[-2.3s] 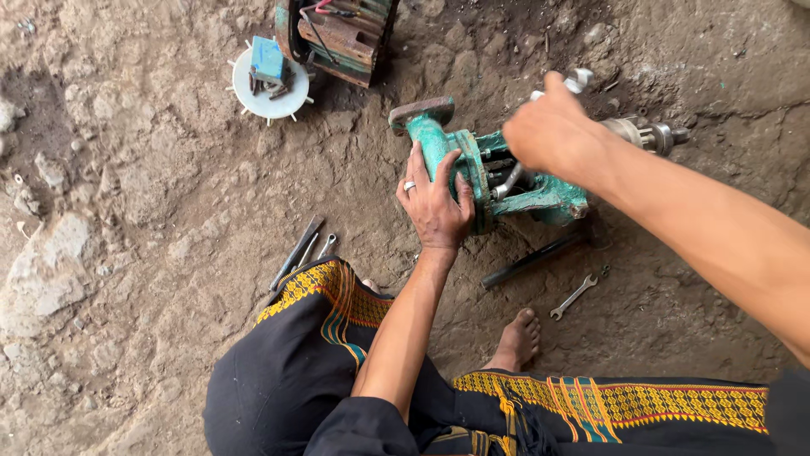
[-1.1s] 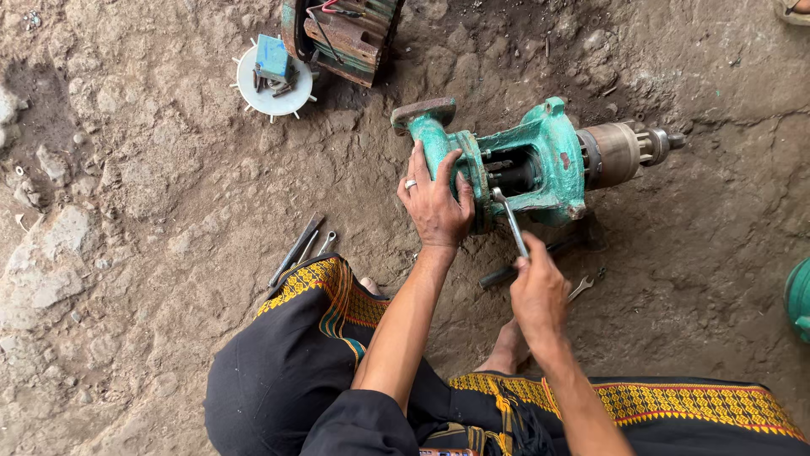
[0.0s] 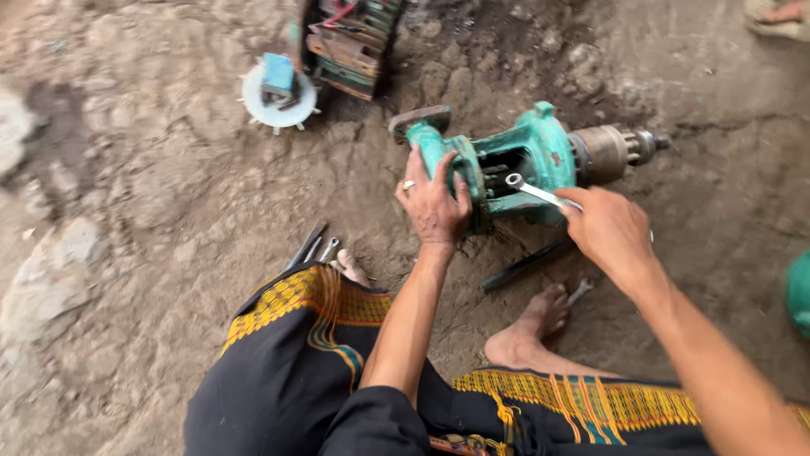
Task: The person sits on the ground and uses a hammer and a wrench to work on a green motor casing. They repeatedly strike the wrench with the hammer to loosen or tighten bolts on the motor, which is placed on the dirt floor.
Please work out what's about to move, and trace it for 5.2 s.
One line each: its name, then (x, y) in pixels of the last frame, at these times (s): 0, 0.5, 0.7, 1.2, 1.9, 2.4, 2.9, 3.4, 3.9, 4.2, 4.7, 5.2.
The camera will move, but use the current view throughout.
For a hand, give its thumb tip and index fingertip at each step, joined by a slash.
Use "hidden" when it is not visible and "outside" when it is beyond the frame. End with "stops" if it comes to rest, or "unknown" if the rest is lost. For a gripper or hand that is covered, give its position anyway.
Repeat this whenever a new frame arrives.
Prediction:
silver ring wrench: (566, 204) (527, 136) (517, 133) (531, 160) (502, 233) (500, 218) (513, 229) (568, 292) outside outside outside (717, 443)
left hand: (459, 177)/(451, 151) (458, 173)/(451, 148) (458, 174)/(450, 148) (456, 172)/(449, 146) (458, 177)/(449, 151) outside outside outside (450, 237)/(459, 205) (418, 233)/(422, 197) (422, 251)/(424, 229) (510, 374)/(521, 344)
right hand: (567, 211)/(562, 195) (526, 151)/(522, 151) (524, 143)/(515, 146) (524, 174)/(525, 172) (498, 244)/(499, 242) (495, 226)/(491, 220) (511, 241)/(506, 234) (583, 315)/(581, 289) outside outside outside outside/(720, 428)

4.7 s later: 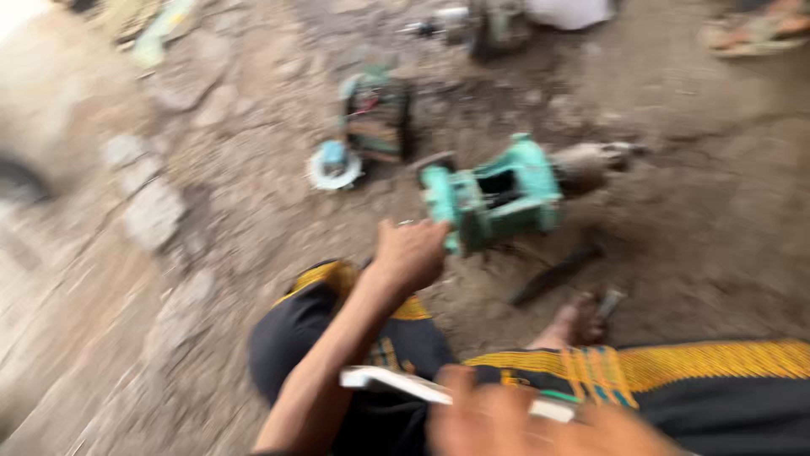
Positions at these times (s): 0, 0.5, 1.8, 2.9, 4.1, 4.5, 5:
silver ring wrench: (494, 403) (650, 310) (618, 273) (516, 180) (529, 231) (513, 255) (540, 236)
left hand: (432, 248)/(435, 237) (508, 329)/(514, 304) (470, 158)/(490, 114) (463, 244)/(453, 193) stops
right hand: (517, 421)/(481, 387) (683, 344)/(651, 300) (621, 286)/(614, 279) (502, 178)/(504, 175) (524, 236)/(523, 226) (512, 265)/(517, 255) (546, 245)/(547, 239)

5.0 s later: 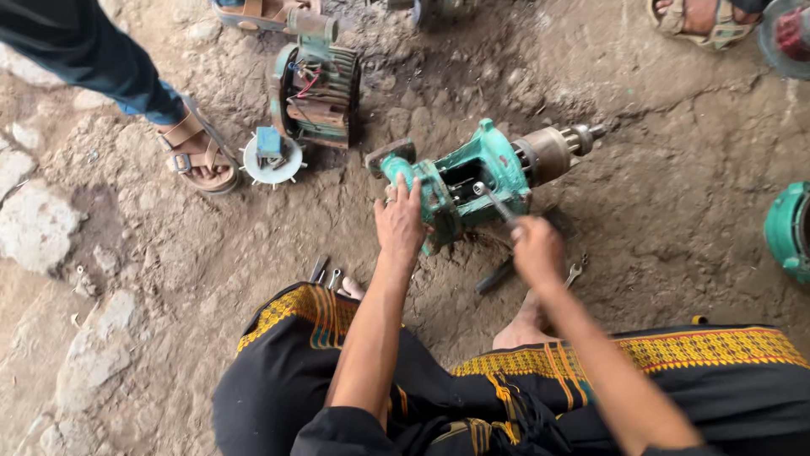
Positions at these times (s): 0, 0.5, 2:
silver ring wrench: (510, 219) (496, 167) (480, 246)
right hand: (517, 229)/(516, 221) (492, 166)/(497, 178) (481, 255)/(483, 258)

